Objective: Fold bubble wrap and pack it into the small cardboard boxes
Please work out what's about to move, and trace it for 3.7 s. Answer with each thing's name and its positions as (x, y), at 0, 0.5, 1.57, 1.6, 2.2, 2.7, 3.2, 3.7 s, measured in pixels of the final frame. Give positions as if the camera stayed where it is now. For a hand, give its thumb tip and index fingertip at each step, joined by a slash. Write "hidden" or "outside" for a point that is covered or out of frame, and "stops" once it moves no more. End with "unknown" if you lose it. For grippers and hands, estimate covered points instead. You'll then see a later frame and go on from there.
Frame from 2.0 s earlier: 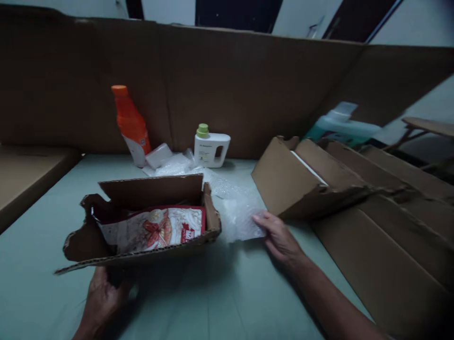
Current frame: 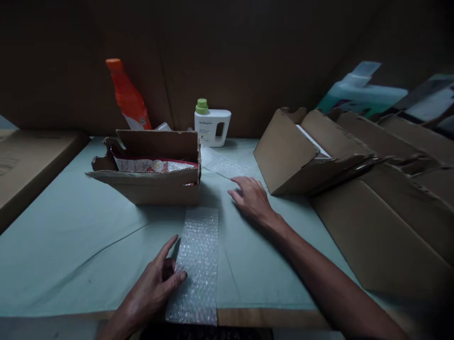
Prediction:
bubble wrap strip: (196, 264) (199, 267) outside outside (210, 255) (210, 245) (214, 250) (215, 248)
bubble wrap strip: (226, 166) (236, 207) (205, 255) (204, 258) (209, 239) (208, 234) (211, 240) (213, 246)
left hand: (185, 269)/(176, 237) (188, 274)/(192, 258) (201, 328)/(203, 290) (200, 325)/(204, 293) (191, 314)/(189, 279) (200, 281)/(210, 269) (203, 260)/(207, 243) (205, 247)/(206, 230)
right hand: (230, 193)/(227, 183) (237, 201)/(229, 195) (217, 268)/(203, 261) (223, 273)/(206, 264) (220, 265)/(220, 234) (223, 283)/(215, 267) (221, 285)/(214, 268) (224, 262)/(218, 243)

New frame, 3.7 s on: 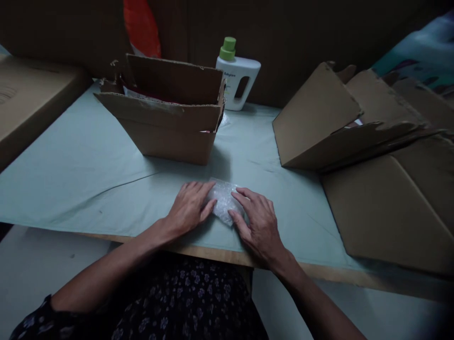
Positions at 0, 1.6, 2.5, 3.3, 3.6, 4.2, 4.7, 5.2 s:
small cardboard box with red and white pouch: (168, 113) (181, 120) (179, 117) (148, 122) (112, 122) (27, 74) outside outside
bubble wrap strip: (223, 200) (237, 33) (177, 119) (155, 134) (126, 120) (45, 76) hidden hidden
left hand: (212, 200)/(216, 185) (145, 131)/(156, 122) (129, 131)/(105, 102) (129, 163)/(112, 144) (109, 171)/(88, 154) (60, 125)/(38, 117) (37, 89)/outside (38, 79)/outside
right hand: (230, 212)/(227, 196) (237, 57)/(236, 54) (230, 119)/(234, 110) (186, 142)/(189, 128) (159, 126)/(159, 113) (81, 83)/(86, 67) (81, 105)/(72, 87) (107, 119)/(98, 108)

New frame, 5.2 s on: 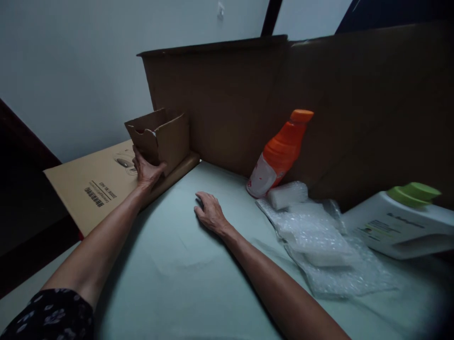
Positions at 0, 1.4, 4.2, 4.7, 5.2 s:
small cardboard box with red and white pouch: (162, 140) (192, 174) stops
left hand: (166, 164)/(136, 145) (215, 280)/(207, 252) outside outside/(285, 288) outside

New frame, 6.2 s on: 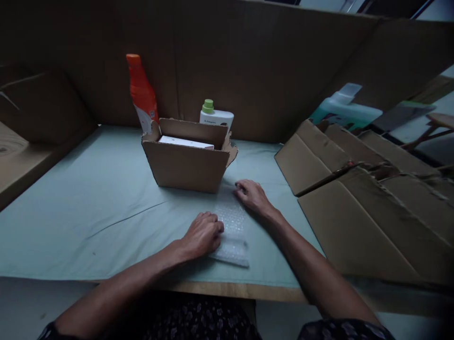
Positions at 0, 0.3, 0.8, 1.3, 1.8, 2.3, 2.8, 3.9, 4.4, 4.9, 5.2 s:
bubble wrap strip: (231, 227) (209, 233) (190, 228) (190, 228) (185, 228) (188, 230) (175, 260) (184, 221) (185, 222) (186, 223) (185, 227)
left hand: (213, 236)/(218, 236) (158, 224)/(166, 227) (128, 196)/(131, 177) (161, 179)/(153, 160) (149, 241)/(153, 217) (132, 235)/(132, 234) (156, 329)/(164, 295) (169, 267)/(182, 253) (175, 241)/(177, 230) (173, 234)/(176, 222) (169, 246)/(178, 234)
right hand: (236, 192)/(235, 191) (255, 214)/(259, 213) (235, 204)/(241, 188) (220, 177)/(223, 167) (219, 233)/(214, 215) (237, 220)/(237, 220) (187, 195)/(175, 183) (194, 266)/(188, 245) (194, 257)/(189, 244) (194, 249)/(188, 234) (193, 243)/(186, 235)

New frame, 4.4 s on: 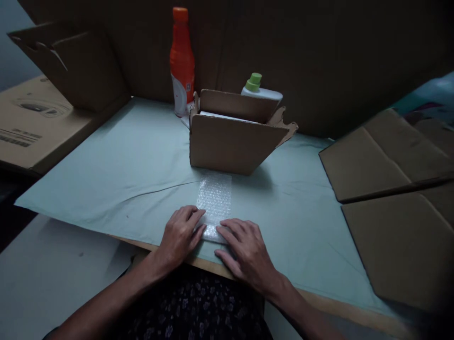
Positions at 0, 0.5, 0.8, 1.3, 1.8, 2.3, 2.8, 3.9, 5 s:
small cardboard box with white carton: (234, 134) (234, 134) (234, 134) (234, 134) (234, 134) (238, 133) (237, 132) (237, 132) (213, 163)
bubble wrap strip: (214, 208) (214, 209) (213, 212) (216, 209) (222, 224) (290, 167) (273, 123) (270, 124) (237, 142)
left hand: (202, 224)/(205, 214) (201, 217)/(205, 206) (197, 228)/(206, 218) (200, 209)/(197, 195) (219, 225)/(216, 220) (211, 130)/(216, 114) (213, 128)/(217, 125) (197, 146)/(187, 115) (178, 200)/(163, 173)
right hand: (220, 243)/(216, 230) (221, 236)/(217, 220) (221, 230)/(214, 221) (224, 221)/(218, 212) (230, 232)/(223, 214) (305, 169)/(297, 163) (275, 117)/(275, 123) (311, 128)/(304, 126) (236, 181)/(238, 171)

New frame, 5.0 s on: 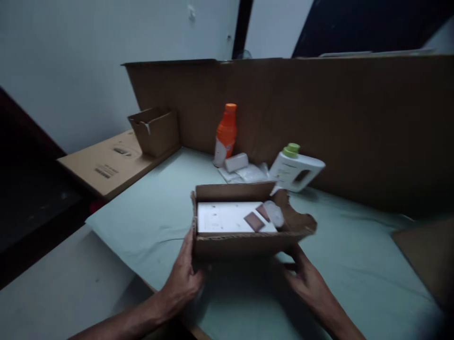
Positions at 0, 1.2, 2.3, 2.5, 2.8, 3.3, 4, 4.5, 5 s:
small cardboard box with white carton: (245, 225) (122, 148) (131, 155) stops
small cardboard box with red snack bag: (429, 255) hidden outside outside (308, 267) (290, 248) (234, 229) (224, 218) (238, 206)
folded bubble wrap piece: hidden hidden (291, 201) (291, 201) (291, 201) (291, 201) (298, 196) (368, 282) (329, 272)
left hand: (206, 258)/(196, 224) (126, 176)/(105, 166) (228, 230)/(226, 218) (227, 228)/(225, 216) (235, 262)/(227, 225) (236, 259)/(228, 232) (211, 233)/(202, 218) (209, 234)/(202, 224) (222, 225)/(213, 211)
right hand: (270, 254)/(272, 239) (151, 168)/(149, 161) outside outside (388, 330)/(365, 313) (338, 277)/(312, 258) (295, 201)/(291, 199) (325, 276)/(306, 248) (315, 271)/(310, 250)

